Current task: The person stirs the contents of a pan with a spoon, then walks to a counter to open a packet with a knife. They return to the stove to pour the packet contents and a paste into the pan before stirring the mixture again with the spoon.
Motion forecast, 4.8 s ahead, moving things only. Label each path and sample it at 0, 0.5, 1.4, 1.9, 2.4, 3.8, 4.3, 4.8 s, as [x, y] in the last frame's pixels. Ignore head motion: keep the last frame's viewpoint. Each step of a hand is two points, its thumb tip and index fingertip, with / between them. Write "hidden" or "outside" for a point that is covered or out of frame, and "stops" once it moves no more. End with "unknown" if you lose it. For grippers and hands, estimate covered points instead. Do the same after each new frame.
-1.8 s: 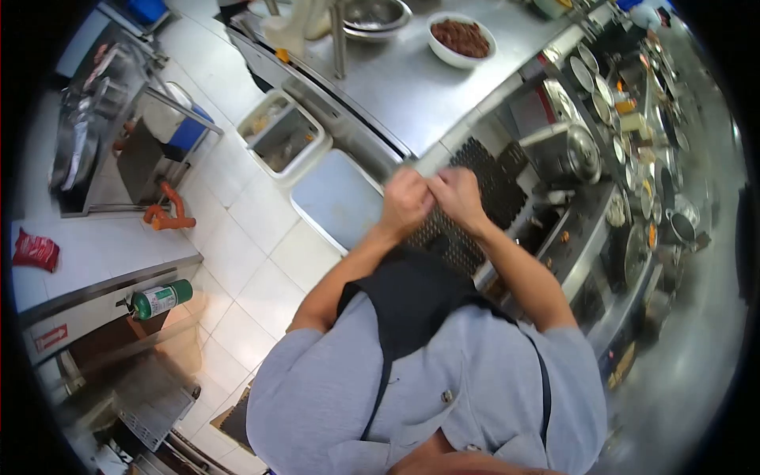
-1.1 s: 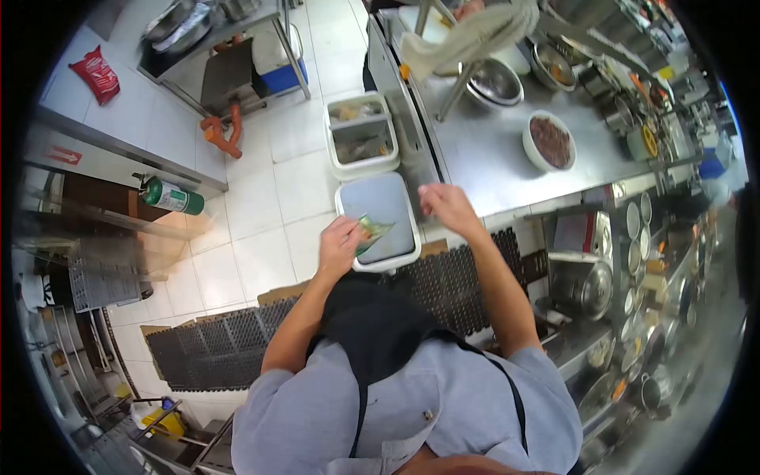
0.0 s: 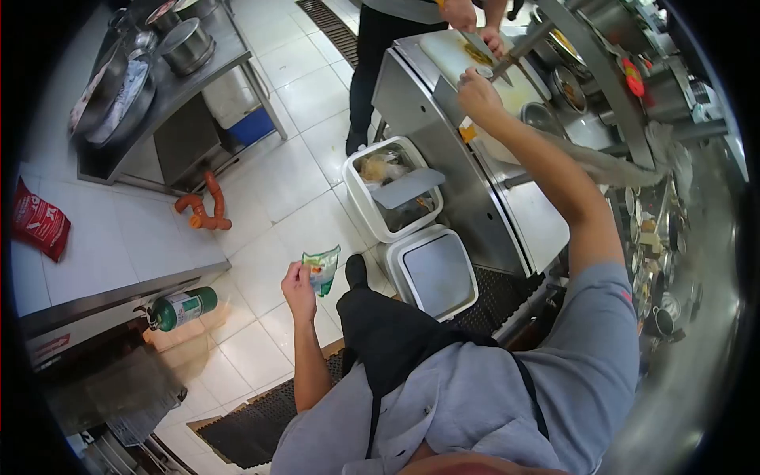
green and white tomato paste packet: [321, 270] [371, 230] [411, 250] [404, 249] [414, 244] [421, 223] [444, 223] [443, 229]
large kitchen knife: [457, 85] [508, 148] [450, 274] [432, 276] [433, 257] [451, 248] [462, 248] [470, 253]
left hand: [306, 262]/[311, 262] [359, 227]/[355, 221] [407, 248]/[405, 243] [400, 253]/[399, 249] [410, 244]/[409, 240] [431, 228]/[431, 226] [437, 227]/[438, 222] [438, 222]/[435, 215]
right hand: [469, 97]/[472, 94] [556, 194]/[569, 188] [493, 307]/[508, 295] [476, 308]/[490, 296] [474, 291]/[489, 279] [492, 281]/[505, 272] [499, 283]/[510, 279] [503, 282]/[510, 273]

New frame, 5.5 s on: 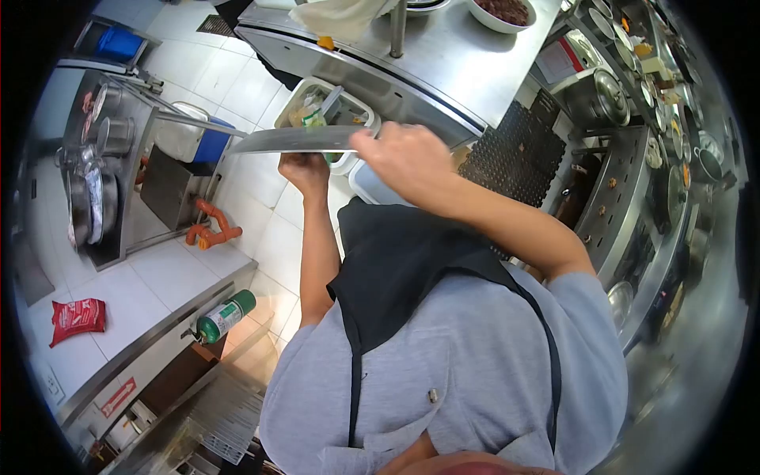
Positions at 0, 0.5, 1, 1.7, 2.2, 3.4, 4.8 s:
green and white tomato paste packet: [316, 123] [321, 142] [313, 147] [401, 140] [503, 192] hidden hidden
large kitchen knife: [306, 140] [372, 112] [423, 76] hidden hidden hidden hidden
left hand: [310, 133]/[302, 125] [302, 135]/[300, 132] [302, 142]/[300, 138] [389, 134]/[391, 136] [507, 168]/[500, 168] [571, 311]/[573, 312] [548, 371]/[549, 367]
right hand: [379, 148]/[377, 134] [431, 145]/[443, 131] [471, 94]/[481, 85] [394, 124]/[399, 125] [500, 162]/[499, 179] [578, 314]/[574, 313] [550, 369]/[545, 366]

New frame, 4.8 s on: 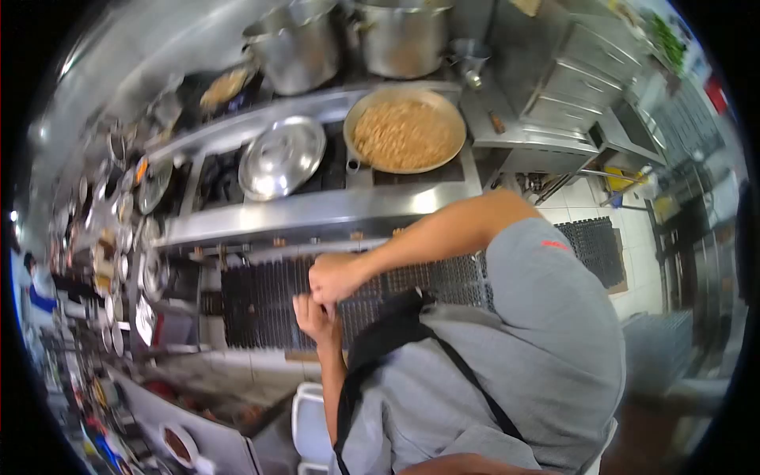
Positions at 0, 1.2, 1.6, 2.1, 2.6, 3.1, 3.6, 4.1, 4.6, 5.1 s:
green and white tomato paste packet: hidden [288, 302] [276, 309] [286, 352] [279, 375] [283, 384] [286, 404] [310, 354] [415, 148] [404, 127]
left hand: [327, 290]/[321, 296] [287, 310]/[281, 306] [290, 325]/[289, 330] [287, 362]/[292, 371] [281, 387]/[287, 396] [281, 397]/[286, 406] [284, 421]/[291, 425] [289, 362]/[294, 365] [424, 150]/[425, 152] [416, 120]/[421, 125]
right hand: [321, 297]/[328, 294] [280, 294]/[289, 285] [284, 300]/[286, 290] [268, 322]/[266, 314] [251, 339]/[251, 333] [252, 344]/[254, 335] [271, 361]/[271, 355] [330, 371]/[302, 355] [415, 164]/[408, 160] [414, 134]/[410, 138]

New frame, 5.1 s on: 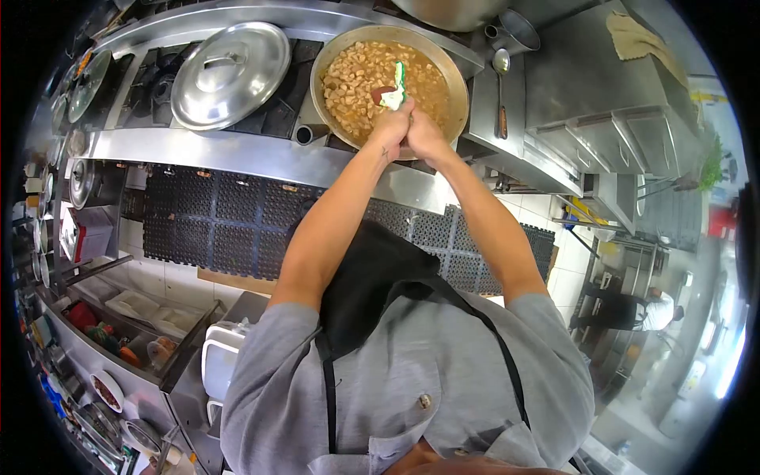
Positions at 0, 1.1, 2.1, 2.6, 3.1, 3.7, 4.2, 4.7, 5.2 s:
green and white tomato paste packet: [393, 97] [425, 78] [415, 89] [418, 88] [414, 84] [439, 75] [438, 82] [280, 221] [241, 380]
left hand: [414, 97]/[417, 104] [448, 81]/[455, 97] [435, 92]/[436, 103] [429, 78]/[442, 97] [426, 82]/[434, 90] [443, 94]/[446, 114] [308, 239]/[317, 235] [284, 286]/[277, 271] [239, 381]/[240, 378]
right hand: [403, 113]/[394, 113] [432, 105]/[432, 106] [425, 115]/[426, 124] [437, 108]/[431, 114] [434, 106]/[427, 109] [447, 90]/[450, 91] [441, 99]/[444, 106] [302, 249]/[299, 239] [258, 374]/[242, 361]

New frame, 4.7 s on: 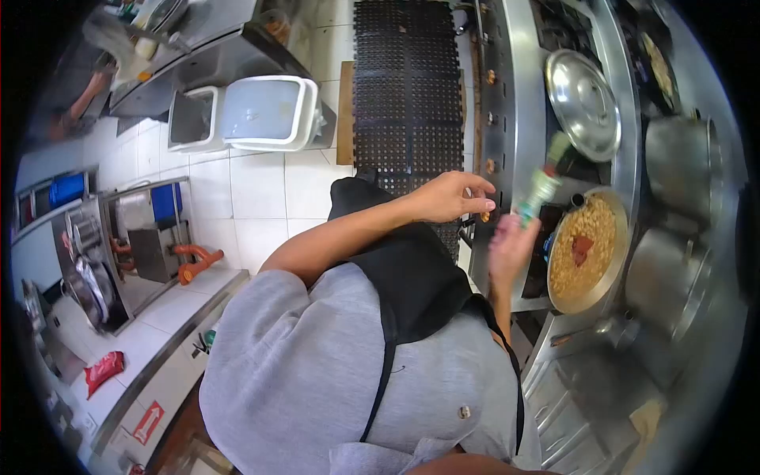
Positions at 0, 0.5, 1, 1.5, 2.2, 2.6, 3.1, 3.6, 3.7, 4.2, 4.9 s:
green and white tomato paste packet: [538, 194] [288, 129] hidden hidden hidden hidden hidden hidden hidden hidden hidden
long metal spoon with wooden handle: [588, 330] [588, 330] [588, 330] [588, 330] [588, 343] [600, 310] [592, 294] [596, 278] [596, 275] [599, 284] [594, 273]
left hand: [487, 201]/[488, 188] [287, 128]/[290, 129] [296, 131]/[290, 134] [362, 165]/[355, 168] [498, 191]/[490, 187] [573, 198]/[570, 180] [577, 207]/[583, 191] stops
right hand: [515, 215]/[517, 208] [326, 157]/[336, 134] [415, 225]/[424, 219] [517, 313]/[517, 311] [562, 344]/[562, 344] [561, 340]/[571, 337] [553, 327]/[565, 324] [560, 308]/[564, 309] [558, 302]/[562, 302] [563, 310]/[567, 310] [568, 286]/[559, 288]

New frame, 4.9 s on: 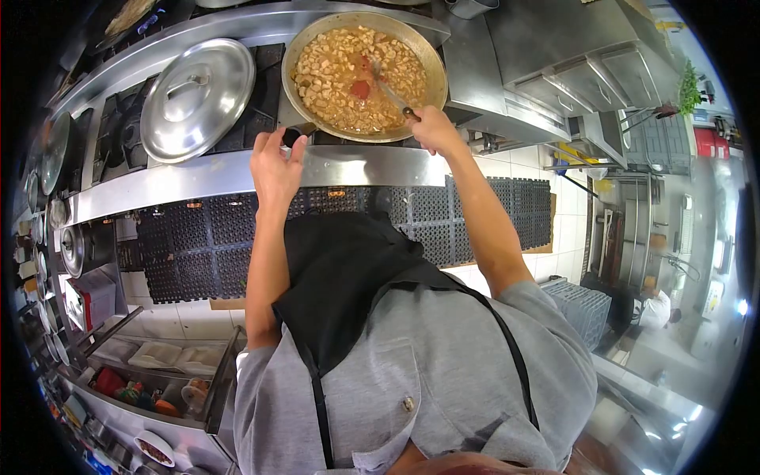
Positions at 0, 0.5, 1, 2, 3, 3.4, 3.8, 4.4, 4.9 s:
long metal spoon with wooden handle: [389, 91] [396, 109] [418, 106] [416, 108] [420, 90] [426, 90] [432, 94] [404, 84] [407, 81]
right hand: [410, 118]/[413, 126] [425, 129]/[428, 133] [432, 123]/[439, 126] [433, 122]/[437, 124] [434, 110]/[442, 112] [440, 109]/[450, 110] [443, 110]/[450, 112] [422, 104]/[430, 106] [424, 103]/[433, 106]

